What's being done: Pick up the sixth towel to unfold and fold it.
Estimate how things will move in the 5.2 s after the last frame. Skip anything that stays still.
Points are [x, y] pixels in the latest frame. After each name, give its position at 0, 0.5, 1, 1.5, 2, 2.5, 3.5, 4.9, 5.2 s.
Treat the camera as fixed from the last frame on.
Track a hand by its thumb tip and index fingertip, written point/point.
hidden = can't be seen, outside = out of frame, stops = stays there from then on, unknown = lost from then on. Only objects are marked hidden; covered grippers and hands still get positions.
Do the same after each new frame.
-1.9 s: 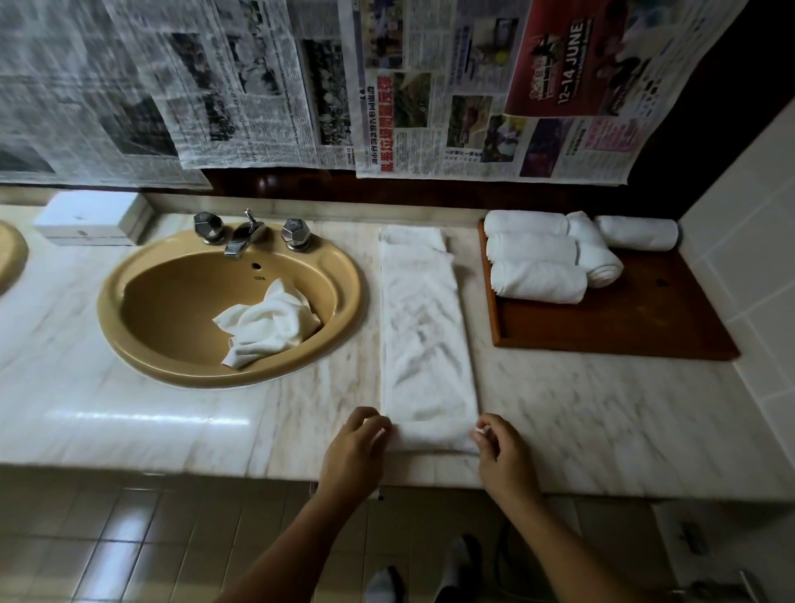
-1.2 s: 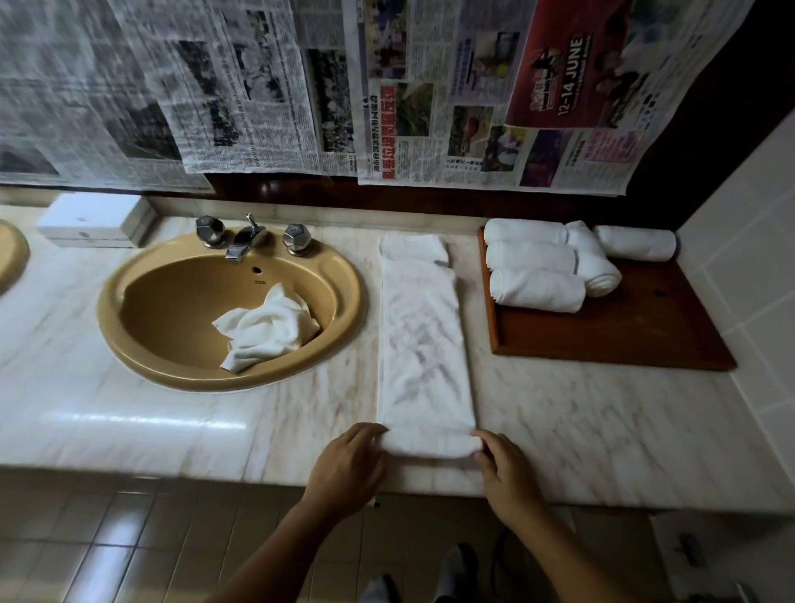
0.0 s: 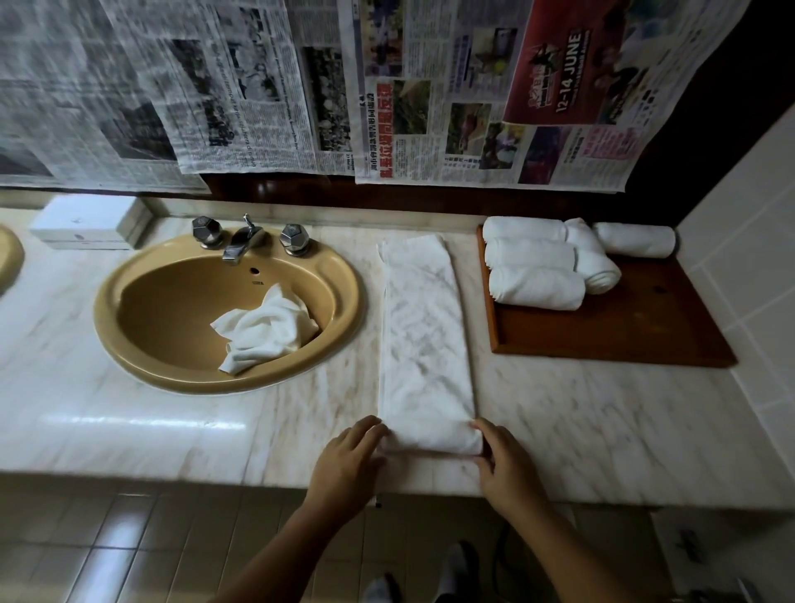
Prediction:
white hand towel: [425, 348] [426, 345] [428, 354] [427, 354] [426, 350] [427, 353] [426, 361] [432, 383] [430, 383]
left hand: [387, 466]/[386, 433] [384, 435]/[387, 415] [379, 415]/[377, 434] [391, 439]/[385, 411] [391, 432]/[392, 403] [390, 414]/[391, 388] [388, 409]/[398, 397] [408, 431]/[410, 391] [401, 408]/[412, 388]
right hand: [475, 460]/[472, 422] [477, 429]/[476, 410] [471, 427]/[474, 417] [470, 423]/[476, 410] [461, 420]/[467, 405] [471, 419]/[463, 392] [458, 404]/[459, 396] [458, 411]/[461, 400] [458, 444]/[461, 408]

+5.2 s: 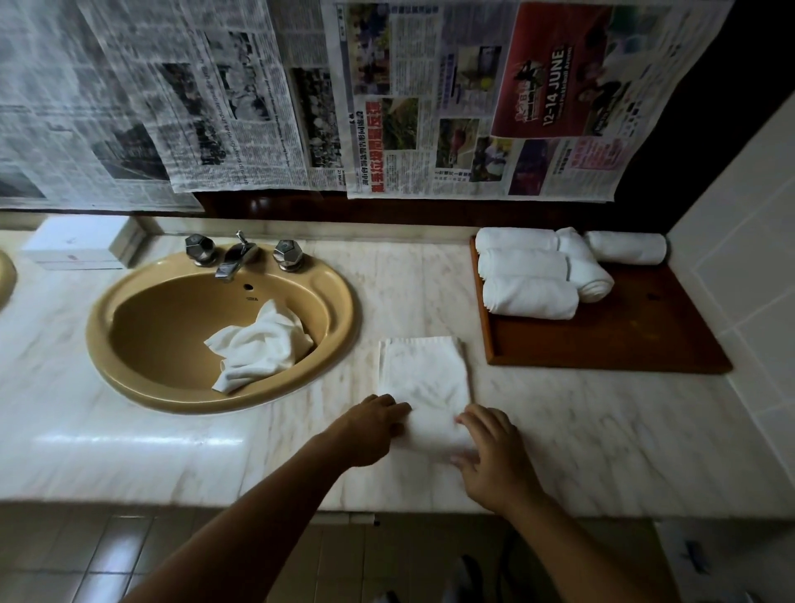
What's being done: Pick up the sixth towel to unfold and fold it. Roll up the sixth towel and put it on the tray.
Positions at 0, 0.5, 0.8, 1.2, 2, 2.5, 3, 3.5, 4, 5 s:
white hand towel: [426, 398] [434, 407] [436, 405] [445, 418] [450, 394] [447, 383] [542, 365] [643, 263] [632, 274] [626, 271]
left hand: [397, 424]/[408, 403] [419, 472]/[411, 420] [409, 425]/[411, 397] [416, 435]/[421, 400] [422, 383]/[432, 364] [416, 403]/[432, 361] [526, 378]/[530, 338] [633, 270]/[636, 233] [613, 276]/[626, 243] [605, 238]/[599, 241]
right hand: [455, 460]/[457, 422] [461, 426]/[455, 406] [452, 444]/[457, 406] [466, 423]/[465, 400] [472, 398]/[465, 377] [465, 413]/[464, 360] [569, 380]/[555, 332] [680, 282]/[667, 247] [664, 292]/[656, 261] [648, 275]/[642, 262]

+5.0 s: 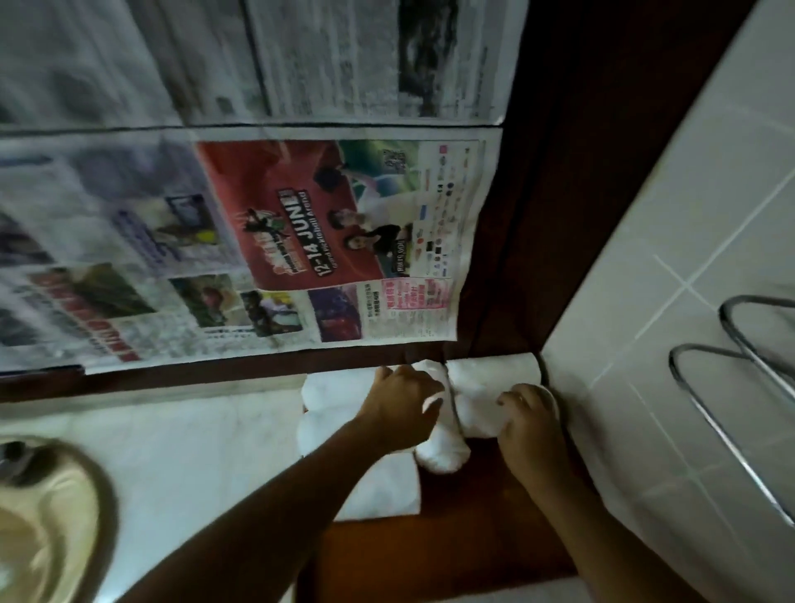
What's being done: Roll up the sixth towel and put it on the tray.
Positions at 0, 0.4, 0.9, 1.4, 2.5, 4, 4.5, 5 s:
white hand towel: [491, 414] hidden hidden hidden [462, 513] stops
left hand: [439, 402]/[439, 397] outside/[38, 520] outside outside unknown
right hand: [509, 433]/[500, 413] [201, 459]/[186, 466] outside outside outside unknown

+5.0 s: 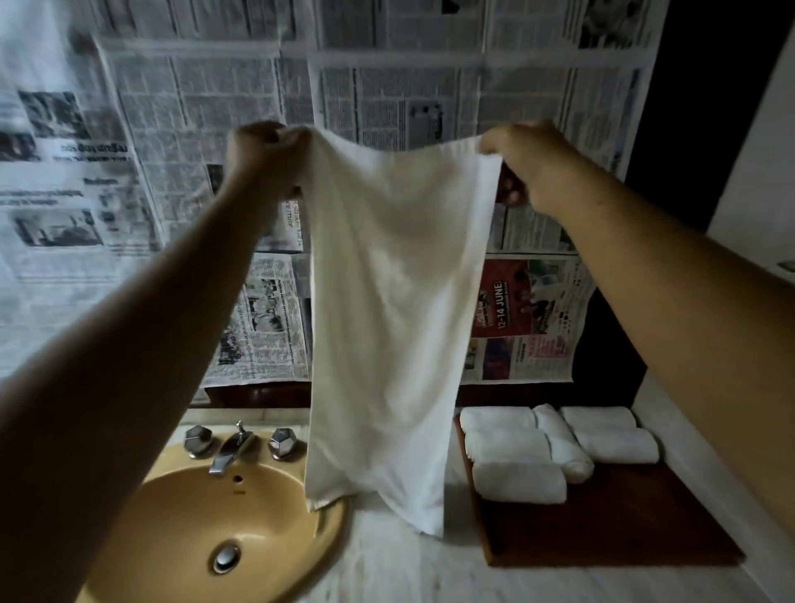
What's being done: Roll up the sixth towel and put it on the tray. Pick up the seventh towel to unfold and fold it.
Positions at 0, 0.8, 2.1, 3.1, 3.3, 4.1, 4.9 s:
white hand towel: [391, 323] [413, 358] [405, 357] [437, 299] [430, 340] [441, 360] outside
left hand: [305, 128]/[308, 143] [337, 157]/[339, 168] [393, 188]/[387, 193] [372, 58]/[374, 27] [375, 153]/[376, 149] [378, 295]/[395, 289] outside
right hand: [480, 150]/[487, 158] [491, 219]/[463, 227] [443, 224]/[454, 220] [508, 41]/[522, 10] [481, 147]/[477, 144] [488, 321]/[489, 312] outside

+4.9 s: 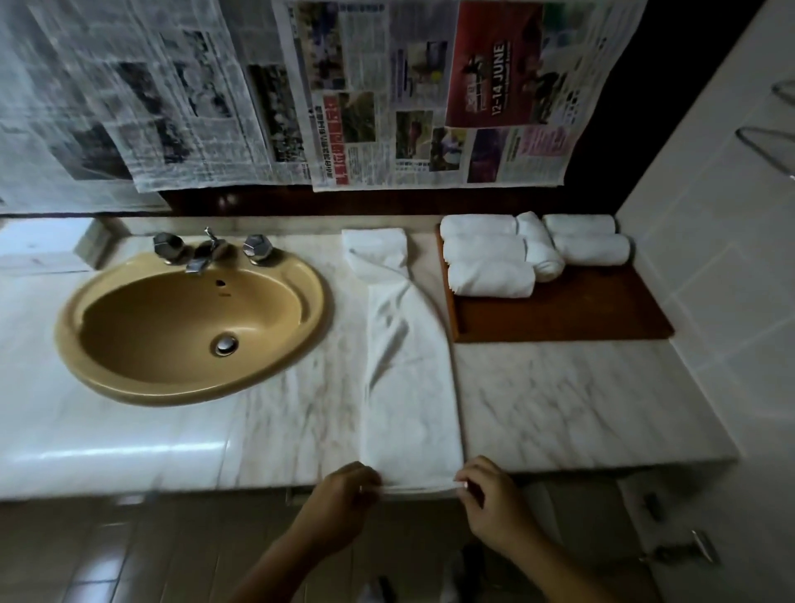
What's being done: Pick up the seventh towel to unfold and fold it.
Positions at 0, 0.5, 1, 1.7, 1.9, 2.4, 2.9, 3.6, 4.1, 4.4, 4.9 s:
white hand towel: [405, 367] [404, 272] [404, 23] [420, 123] outside [400, 276] [399, 348] stops
left hand: [374, 493]/[384, 490] [356, 209]/[362, 195] outside outside outside [361, 344]/[380, 336] [370, 463]/[372, 459] [358, 486]/[369, 465] [369, 454]/[370, 454] [367, 458]/[361, 455] [369, 475]/[374, 455]
right hand: [456, 488]/[455, 489] [470, 191]/[463, 188] outside outside outside [467, 325]/[464, 323] [458, 463]/[452, 452] [464, 479]/[455, 462] [460, 447]/[459, 453] [454, 447]/[461, 444] [460, 464]/[452, 442]

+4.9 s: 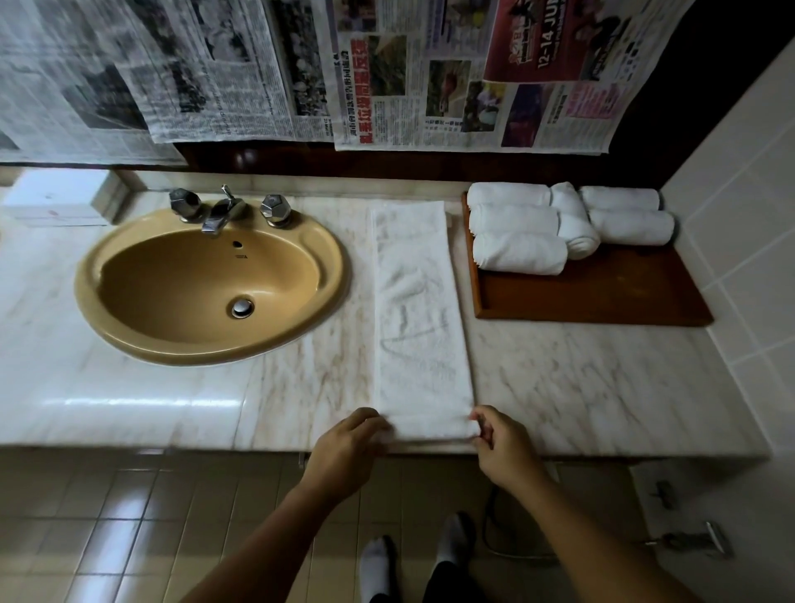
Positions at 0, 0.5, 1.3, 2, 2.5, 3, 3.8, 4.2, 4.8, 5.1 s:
left hand: [383, 445]/[389, 425] [381, 413]/[379, 420] [386, 431]/[387, 411] [382, 401]/[377, 406] [389, 429]/[385, 401] [382, 405]/[382, 392] [384, 411]/[384, 391] [382, 410]/[382, 381] [380, 380]/[379, 393] [379, 388]/[386, 380]
right hand: [475, 441]/[468, 418] [473, 412]/[474, 418] [475, 434]/[470, 407] [469, 393]/[472, 407] [459, 422]/[461, 395] [462, 404]/[461, 399] [457, 415]/[459, 386] [463, 410]/[459, 378] [466, 376]/[462, 382] [465, 379]/[463, 372]

